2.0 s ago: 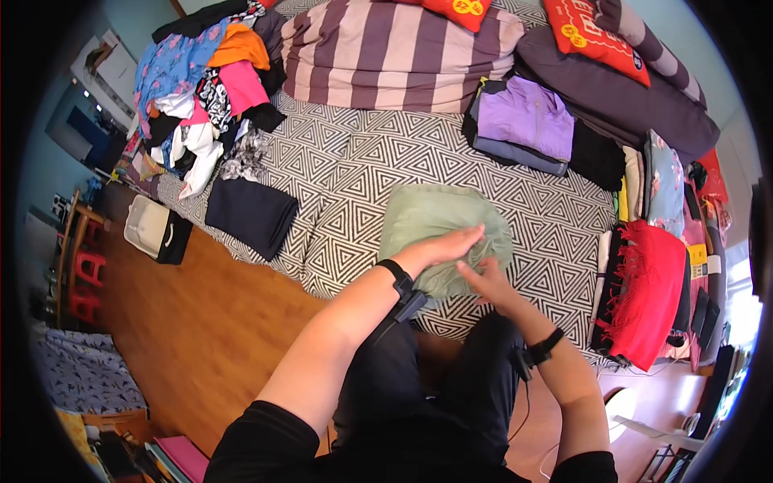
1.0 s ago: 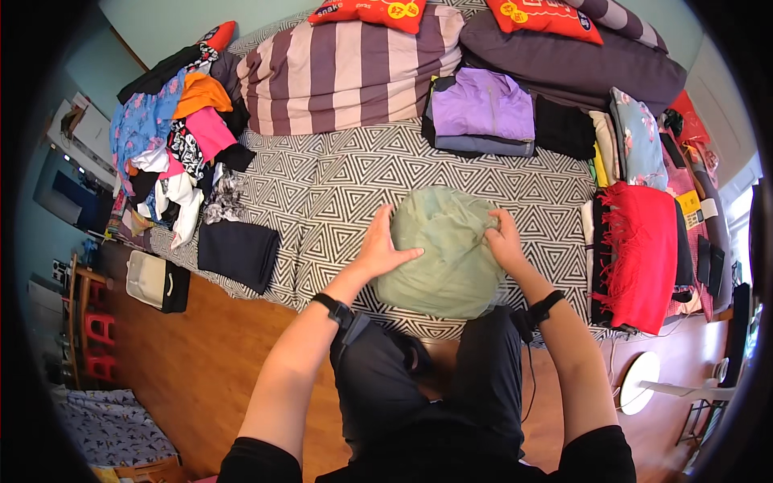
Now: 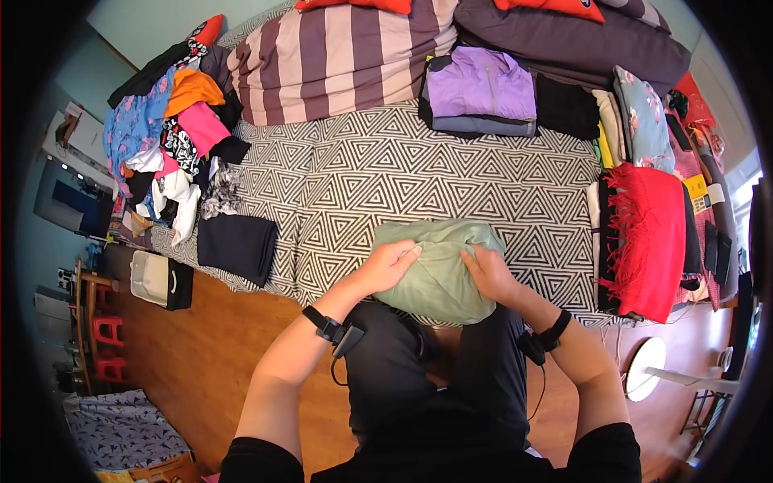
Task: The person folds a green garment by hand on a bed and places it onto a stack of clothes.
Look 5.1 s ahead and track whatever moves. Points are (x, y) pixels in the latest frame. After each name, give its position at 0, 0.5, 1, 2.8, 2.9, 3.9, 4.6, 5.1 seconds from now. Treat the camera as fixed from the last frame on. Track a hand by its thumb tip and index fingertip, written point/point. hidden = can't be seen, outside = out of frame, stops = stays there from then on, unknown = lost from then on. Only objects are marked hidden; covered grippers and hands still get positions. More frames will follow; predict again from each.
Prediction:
light green garment: (437, 268) (435, 271) (436, 265) (420, 262) (421, 261) (419, 266) (444, 378) (443, 419)
left hand: (419, 255)/(414, 259) (443, 237)/(434, 235) (439, 275)/(437, 271) (376, 240)/(383, 235) (379, 241)/(386, 235) (384, 301)/(383, 277) (401, 371)/(395, 364) (405, 410)/(394, 411)
right hand: (461, 257)/(466, 256) (452, 260)/(453, 260) (444, 248)/(446, 240) (466, 243)/(462, 239) (466, 240)/(462, 236) (454, 316)/(462, 283) (518, 364)/(542, 348) (484, 417)/(493, 396)

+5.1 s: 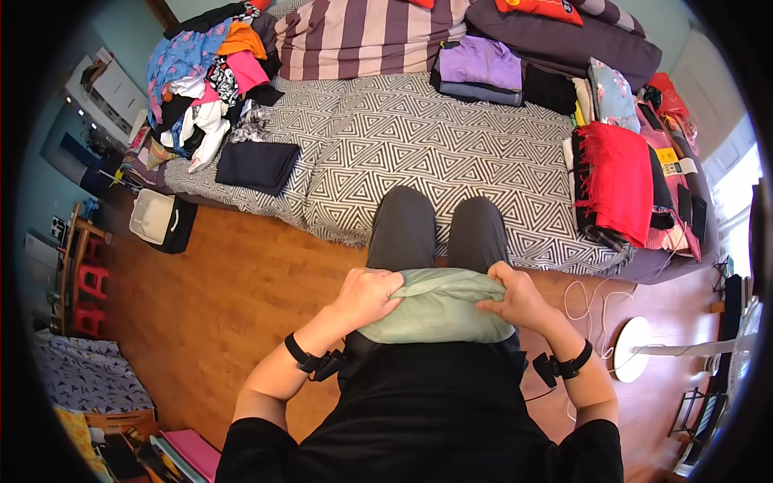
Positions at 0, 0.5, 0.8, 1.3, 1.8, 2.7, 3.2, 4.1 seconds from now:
light green garment: (440, 305) (433, 302) (426, 296) (434, 303) (427, 299) (432, 289) (435, 300) (426, 289)
left hand: (401, 293)/(391, 288) (409, 271)/(414, 272) (414, 261)/(418, 270) (417, 281)/(402, 282) (379, 264)/(375, 260) (443, 341)/(437, 295) (431, 308)/(426, 283) (379, 249)/(372, 251)
right hand: (480, 310)/(488, 283) (475, 309)/(482, 271) (454, 322)/(441, 291) (444, 281)/(448, 270) (445, 284)/(454, 273) (451, 289)/(454, 266) (456, 289)/(459, 275) (454, 298)/(456, 259)

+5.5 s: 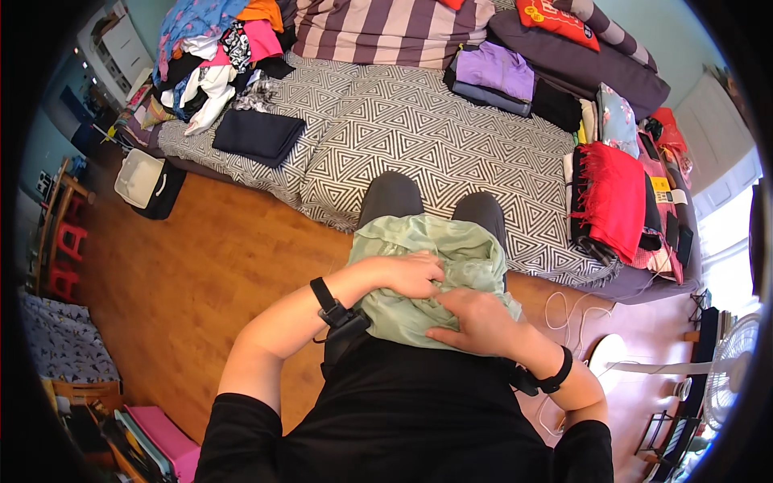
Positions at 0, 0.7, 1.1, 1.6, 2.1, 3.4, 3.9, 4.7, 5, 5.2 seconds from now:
light green garment: (437, 278) (436, 285) (425, 282) (420, 278) (434, 293) (448, 305) (441, 306) (469, 228) (459, 188) (455, 181)
left hand: (434, 295)/(436, 282) (441, 291)/(436, 296) (414, 276)/(426, 268) (408, 223)/(411, 216) (418, 307)/(438, 293) (408, 327)/(401, 317) (393, 332)/(378, 321) (425, 220)/(415, 212) (434, 179)/(425, 172) (429, 175)/(418, 164)
right hand: (434, 332)/(441, 304) (466, 347)/(468, 331) (436, 274)/(446, 277) (435, 282)/(440, 282) (443, 280)/(435, 272) (510, 313)/(515, 295) (497, 350)/(496, 338) (505, 244)/(513, 232) (484, 198)/(489, 189) (494, 190)/(497, 180)

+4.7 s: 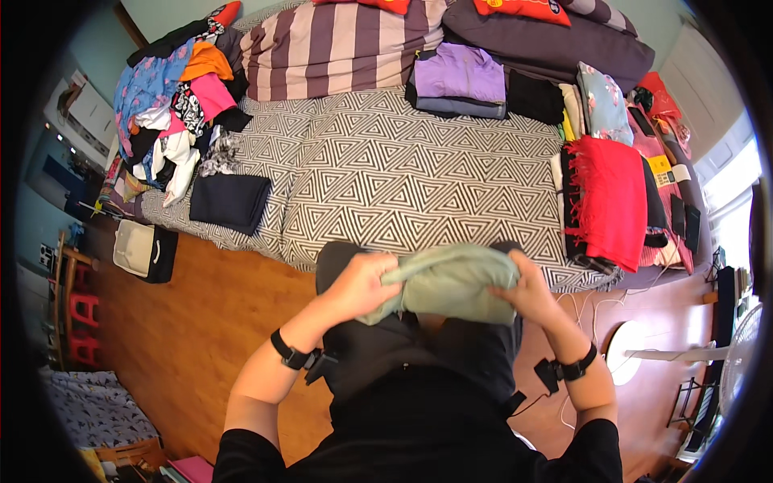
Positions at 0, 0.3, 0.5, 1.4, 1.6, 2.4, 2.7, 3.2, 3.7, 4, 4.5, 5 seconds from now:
light green garment: (447, 283) (438, 222) (432, 215) (422, 220) (422, 219) (421, 212) (421, 212) (424, 211) (424, 217) (423, 214) (432, 218) (435, 221)
left hand: (398, 283)/(386, 277) (408, 220)/(398, 214) (404, 215)/(390, 204) (390, 212)/(387, 200) (383, 210)/(384, 202) (380, 214)/(378, 204) (371, 196)/(377, 201) (384, 193)/(378, 180) (390, 199)/(388, 193) (396, 197)/(397, 186) (415, 216)/(409, 200) (411, 217)/(413, 216)
right hand: (489, 289)/(497, 274) (467, 225)/(472, 214) (477, 215)/(478, 205) (452, 209)/(454, 199) (459, 202)/(457, 200) (463, 198)/(462, 199) (462, 199)/(462, 200) (462, 201)/(461, 202) (456, 206)/(456, 206) (456, 205)/(457, 204) (453, 210)/(456, 202) (461, 211)/(463, 207)

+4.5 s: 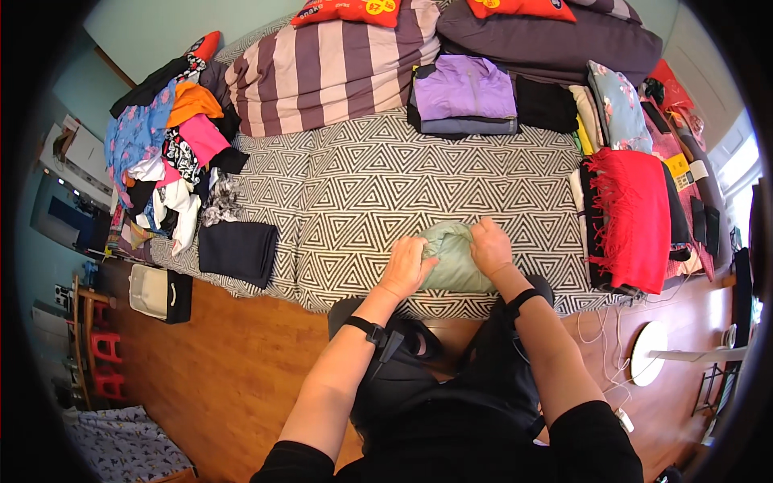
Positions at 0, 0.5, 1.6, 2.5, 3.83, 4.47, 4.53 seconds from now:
light green garment: (451, 257) (455, 260) (449, 268) (437, 257) (441, 251) (455, 231) (452, 233)
left hand: (433, 258)/(425, 243) (428, 257)/(431, 256) (443, 282)/(437, 252) (449, 293)/(465, 248) (421, 262)/(429, 234) (425, 214)/(415, 214) (420, 212)/(414, 215)
right hand: (472, 244)/(474, 235) (480, 247)/(483, 243) (478, 266)/(478, 264) (474, 246)/(476, 241) (480, 260)/(471, 242) (481, 234)/(501, 216) (476, 236)/(501, 215)

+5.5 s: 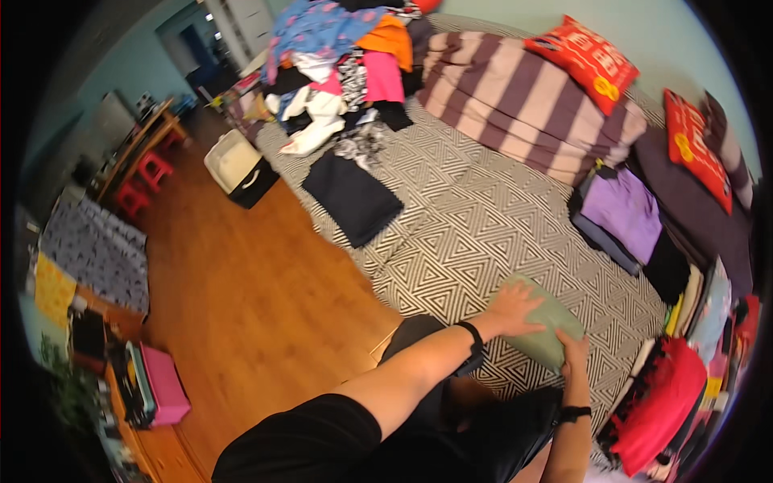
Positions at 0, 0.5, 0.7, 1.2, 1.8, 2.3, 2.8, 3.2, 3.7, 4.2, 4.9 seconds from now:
light green garment: (540, 322) (533, 321) (540, 316) (526, 310) (416, 224) (489, 289) (505, 320) (527, 332) (649, 347) hidden (683, 391)
left hand: (540, 327)/(540, 294) (532, 307)/(520, 278) (525, 296)/(484, 276) (524, 309)/(521, 299) (402, 222)/(414, 220) (464, 286)/(479, 280) (497, 318)/(503, 304) (510, 318)/(513, 320) (486, 308)/(494, 309) (426, 280)/(436, 277) (418, 280)/(421, 267)
right hand: (556, 331)/(563, 323) (553, 335)/(560, 322) (560, 332)/(569, 320) (545, 335)/(553, 321) (517, 357)/(520, 346) (537, 294)/(490, 284) (515, 340)/(509, 324) (534, 353)/(532, 336) (650, 369)/(653, 352) unknown

